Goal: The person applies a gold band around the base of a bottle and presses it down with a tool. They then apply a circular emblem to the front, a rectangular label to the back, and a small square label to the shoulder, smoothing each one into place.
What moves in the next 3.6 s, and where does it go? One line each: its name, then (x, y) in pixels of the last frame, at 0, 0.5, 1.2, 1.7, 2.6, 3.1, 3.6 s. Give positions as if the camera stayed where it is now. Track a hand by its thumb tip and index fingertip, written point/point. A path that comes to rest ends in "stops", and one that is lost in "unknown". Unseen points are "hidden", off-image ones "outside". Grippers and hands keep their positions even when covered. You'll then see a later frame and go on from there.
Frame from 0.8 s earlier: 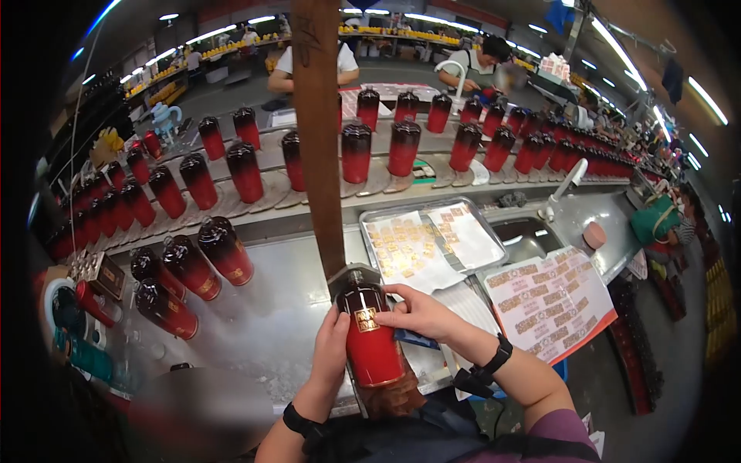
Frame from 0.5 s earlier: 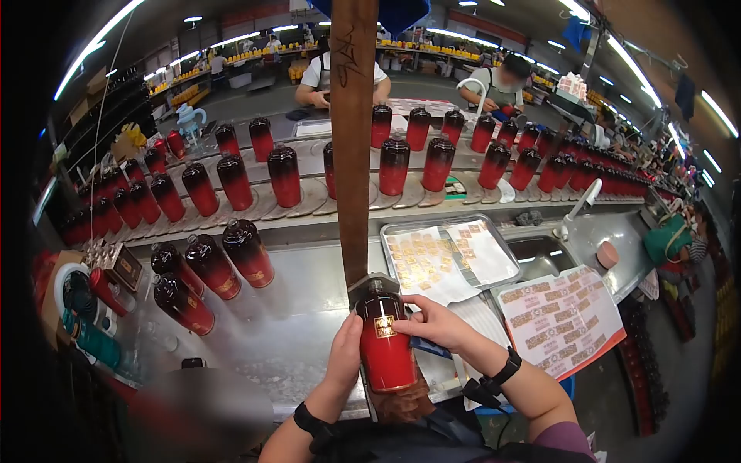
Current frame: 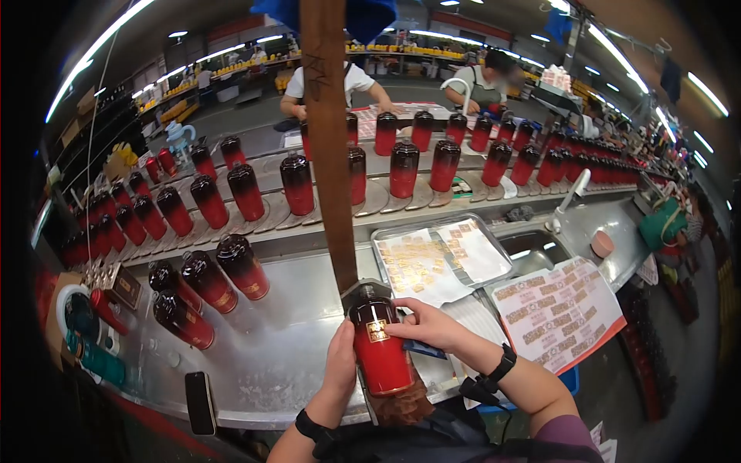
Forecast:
blue squeegee card: (425, 350) (425, 349) (427, 341) (428, 344) (399, 311) (374, 360) (369, 307)
left hand: (349, 323)/(365, 313) (348, 323)/(367, 315) (325, 317)/(361, 308) (368, 332)/(366, 310) (374, 334)/(362, 308) (386, 397)/(339, 323) (385, 392)/(346, 323)
right hand: (387, 329)/(389, 308) (387, 329)/(389, 309) (394, 314)/(389, 309) (393, 316)/(390, 312) (394, 301)/(386, 286) (394, 373)/(375, 367) (374, 343)/(362, 331)

